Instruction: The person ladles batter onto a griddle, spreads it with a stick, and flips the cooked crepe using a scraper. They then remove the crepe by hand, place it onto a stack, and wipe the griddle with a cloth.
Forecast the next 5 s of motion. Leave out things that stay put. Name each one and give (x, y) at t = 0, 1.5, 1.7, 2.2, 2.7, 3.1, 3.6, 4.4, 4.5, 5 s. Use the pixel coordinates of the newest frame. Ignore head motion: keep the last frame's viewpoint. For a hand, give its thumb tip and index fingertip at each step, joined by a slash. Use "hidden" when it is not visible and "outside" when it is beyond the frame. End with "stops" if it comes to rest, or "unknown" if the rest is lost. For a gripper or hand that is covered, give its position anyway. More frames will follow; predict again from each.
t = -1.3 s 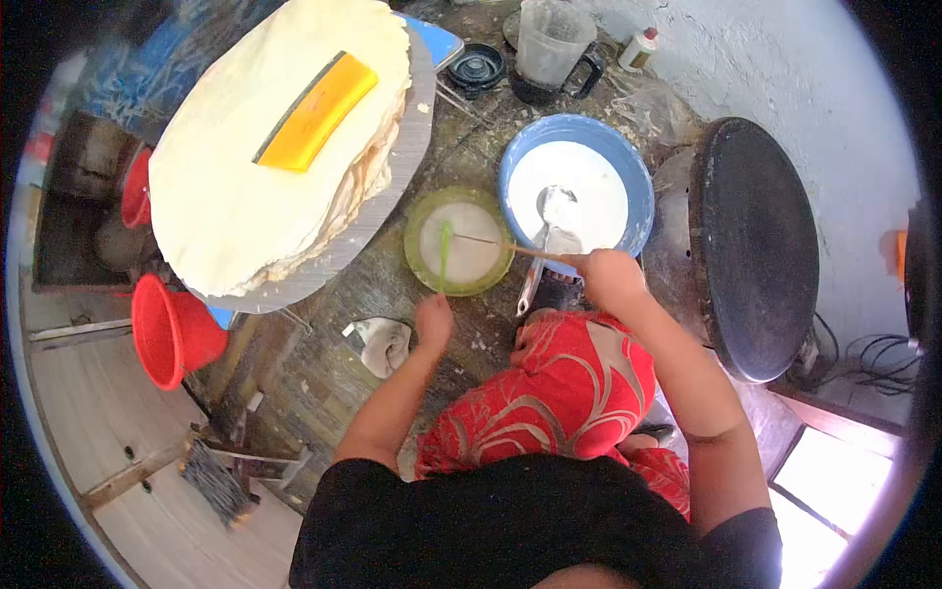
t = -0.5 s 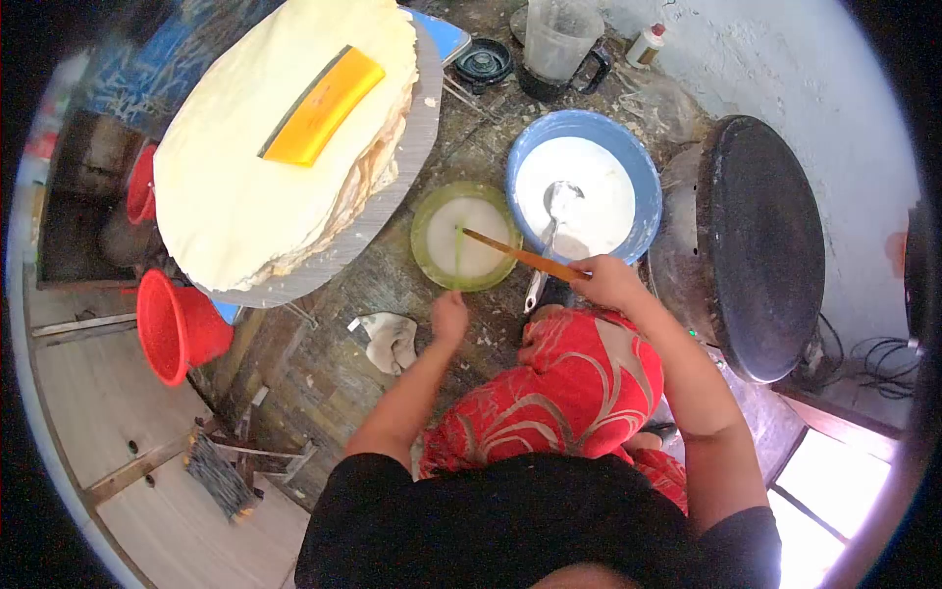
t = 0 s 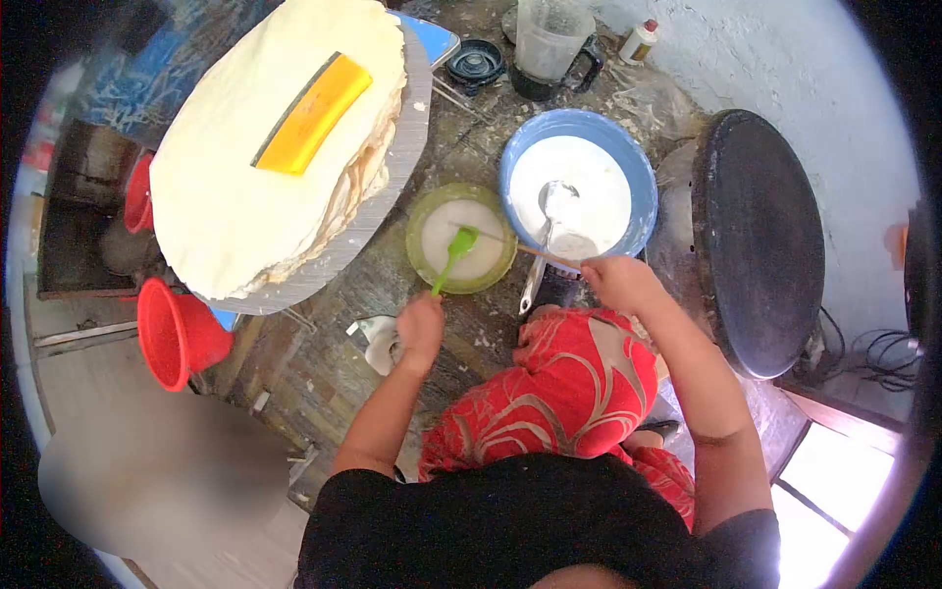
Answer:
long wooden spreading stick: (545, 255) (714, 319) (701, 324) (704, 337) (703, 335) (714, 337) (702, 335) (711, 333) (716, 337) (711, 355)
metal ladle: (545, 239) (583, 224) (577, 205) (591, 218) (536, 220) (603, 212) (554, 211) (629, 218) (641, 209) (601, 236)
green plastic spatula: (450, 261) (487, 316) stops
left hand: (436, 297)/(429, 303) (545, 259)/(535, 264) (543, 239)/(531, 239) (559, 236)/(544, 238) (506, 247)/(496, 242) (565, 242)/(558, 247) (522, 237)/(508, 244) (574, 247)/(582, 257) (580, 247)/(589, 256) (570, 248)/(576, 252)
right hand: (585, 275)/(588, 273) (707, 423)/(712, 419) (703, 423)/(708, 421) (704, 433)/(709, 433) (706, 435)/(710, 432) (710, 434)/(714, 432) (703, 434)/(708, 432) (709, 431)/(714, 424) (703, 434)/(709, 423) (703, 435)/(701, 427)

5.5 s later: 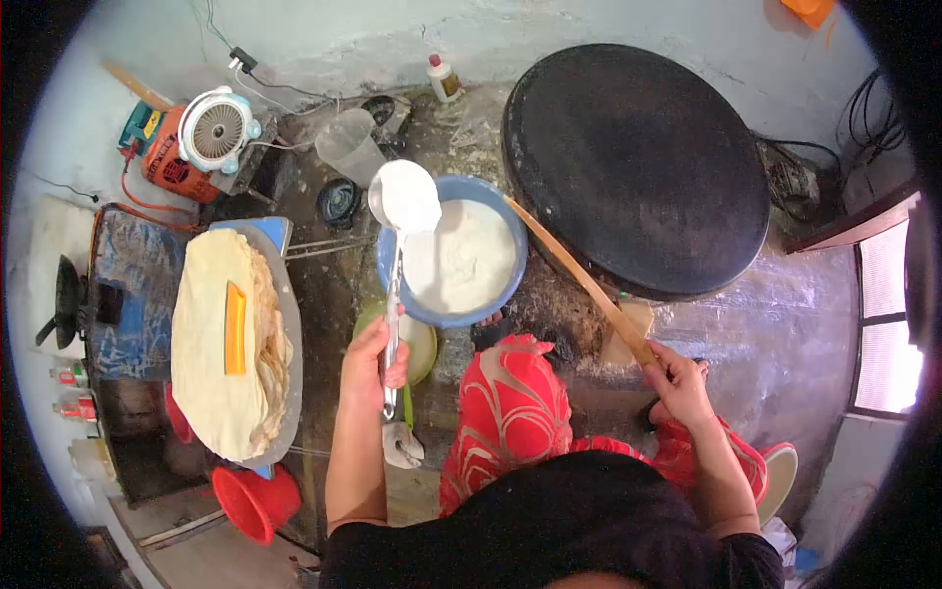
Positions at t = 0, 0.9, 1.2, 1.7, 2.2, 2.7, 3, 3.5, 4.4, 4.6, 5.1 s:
long wooden spreading stick: (596, 292) (632, 193) (621, 188) (626, 193) (599, 170) (627, 130) (632, 121) (607, 126) (673, 103) (643, 130) (695, 120)
metal ladle: (397, 268) (536, 149) (522, 140) (527, 92) (513, 77) (450, 254) (453, 261) (454, 265) stops
left hand: (382, 324)/(400, 311) (545, 181)/(530, 163) (537, 191)/(520, 169) (519, 108)/(520, 102) (498, 116)/(526, 89) (439, 289)/(456, 271) (443, 298)/(459, 279) stops
right hand: (651, 372)/(651, 347) (668, 249)/(665, 217) (652, 232)/(645, 204) (682, 262)/(670, 227) (632, 202)/(619, 173) (652, 174)/(646, 150) (657, 161)/(651, 133) (634, 161)/(626, 137) (676, 141)/(679, 126) (661, 180)/(664, 148) (696, 158)/(707, 140)

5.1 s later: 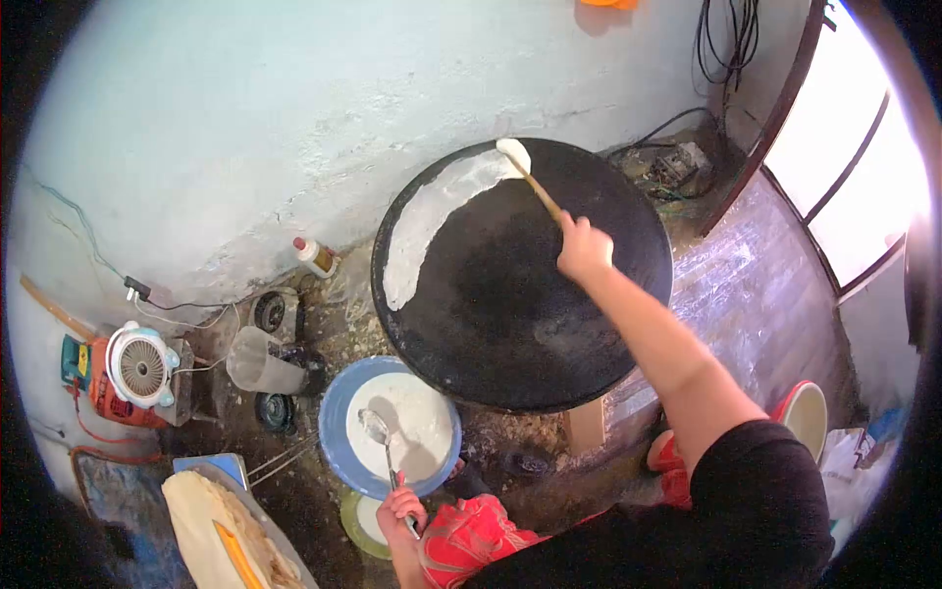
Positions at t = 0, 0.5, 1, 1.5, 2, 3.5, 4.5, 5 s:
long wooden spreading stick: (551, 205) (540, 221) (600, 211) (610, 196) (595, 221) (572, 256) (563, 318) (547, 421)
metal ladle: (389, 459) (387, 456) (375, 469) (369, 486) (384, 476) (382, 483) (377, 499) (371, 508)
left hand: (393, 490)/(400, 471) (391, 487)/(397, 469) (379, 495)/(382, 477) (381, 524)/(376, 531) (390, 513)/(397, 493) (386, 520)/(399, 501) (383, 529)/(393, 511) (375, 539)/(388, 523)
right hand: (567, 244)/(570, 216) (560, 268)/(562, 241) (639, 257)/(630, 241) (622, 216)/(612, 207) (619, 236)/(609, 229) (598, 289)/(590, 276) (600, 343)/(591, 327) (582, 463)/(577, 436)

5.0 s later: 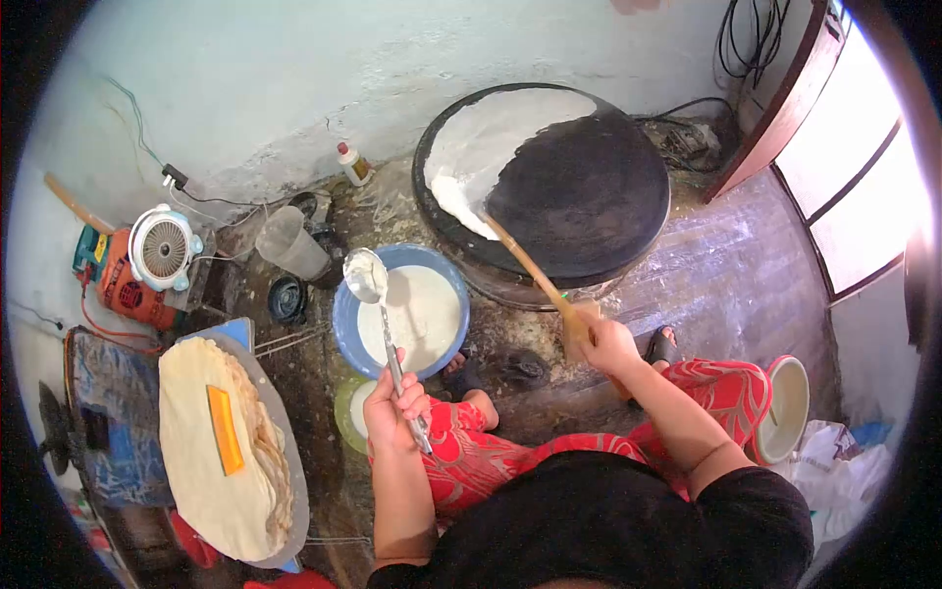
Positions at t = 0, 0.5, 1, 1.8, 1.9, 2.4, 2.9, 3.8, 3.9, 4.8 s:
long wooden spreading stick: (552, 292) (455, 238) (490, 275) (536, 294) (507, 301) (583, 280) (636, 258) (672, 211) (657, 225) (663, 177)
metal ladle: (387, 331) (378, 337) (377, 344) (380, 340) (383, 340) (397, 336) (409, 329) (445, 301) (447, 297) (442, 273)
left hand: (382, 369)/(400, 351) (375, 378)/(390, 359) (375, 380)/(388, 360) (378, 377)/(392, 359) (380, 375)/(396, 358) (392, 369)/(410, 354) (402, 361)/(417, 345) (437, 333)/(453, 318) (438, 330)/(454, 314) (437, 307)/(452, 292)
right hand: (580, 336)/(577, 311) (463, 288)/(465, 241) (490, 321)/(503, 274) (531, 346)/(547, 299) (521, 346)/(530, 300) (590, 329)/(593, 288) (647, 302)/(643, 274) (690, 247)/(681, 222) (676, 256)/(667, 232) (690, 196)/(676, 180)

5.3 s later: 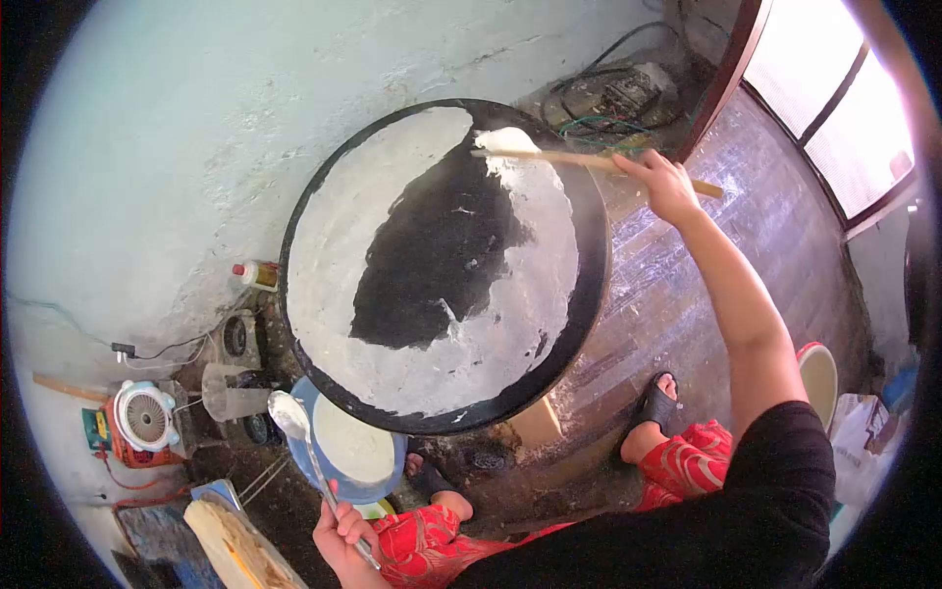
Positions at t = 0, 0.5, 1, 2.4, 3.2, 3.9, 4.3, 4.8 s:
long wooden spreading stick: (596, 162) (548, 170) (499, 215) (481, 274) (471, 350) (491, 315) (522, 290) (556, 283)
metal ladle: (315, 462) (316, 464) (313, 486) (315, 505) stops
left hand: (322, 504)/(329, 483) (323, 506)/(333, 487) (321, 523)/(329, 505) (325, 535)/(331, 519) stops
right hand: (650, 185)/(618, 162) (581, 185)/(566, 170) (524, 230)/(514, 218) (505, 295)/(494, 281) (514, 377)/(481, 347) (536, 356)/(514, 324) (558, 339)/(544, 304) (584, 332)/(579, 304)

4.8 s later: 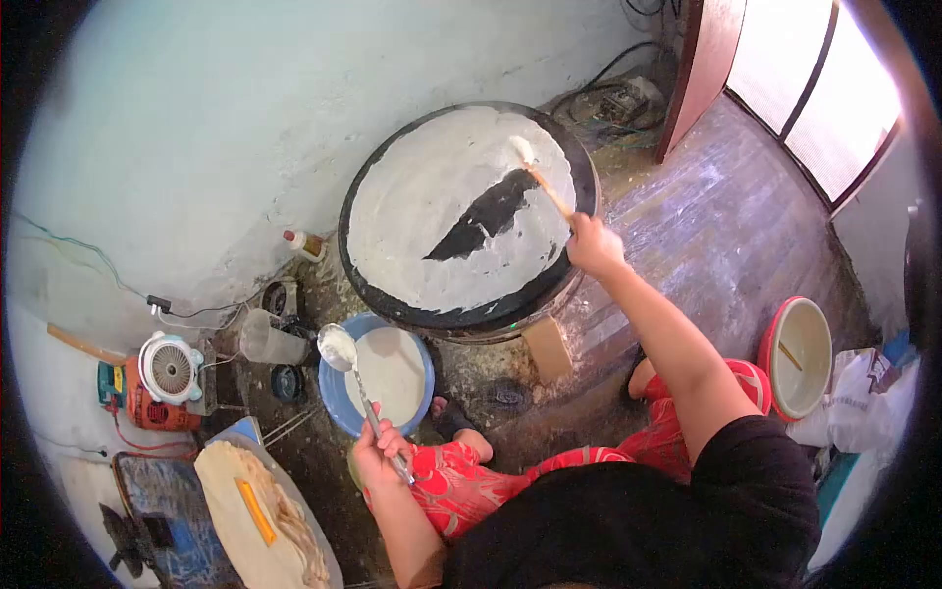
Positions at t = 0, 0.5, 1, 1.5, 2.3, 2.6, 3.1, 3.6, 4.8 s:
long wooden spreading stick: (559, 203) (591, 192) (567, 231) (507, 266) (526, 292) (558, 248) (578, 249) (604, 225) (544, 308)
metal ladle: (361, 392) (362, 388) (366, 394) (365, 398) (362, 403) (366, 402) (368, 398) (371, 396) (414, 368)
left hand: (364, 421)/(374, 406) (364, 419)/(373, 402) (367, 420)/(376, 405) (366, 423)/(376, 409) (365, 426)/(374, 413) (366, 425)/(375, 412) (368, 422)/(378, 408) (369, 422)/(379, 408) (417, 406)/(419, 386)
right hand: (582, 237)/(577, 219) (604, 214)/(594, 211) (579, 242)/(572, 232) (534, 275)/(523, 270) (559, 318)/(551, 289) (587, 288)/(577, 260) (598, 281)/(594, 264) (626, 259)/(615, 252) (561, 337)/(556, 324)

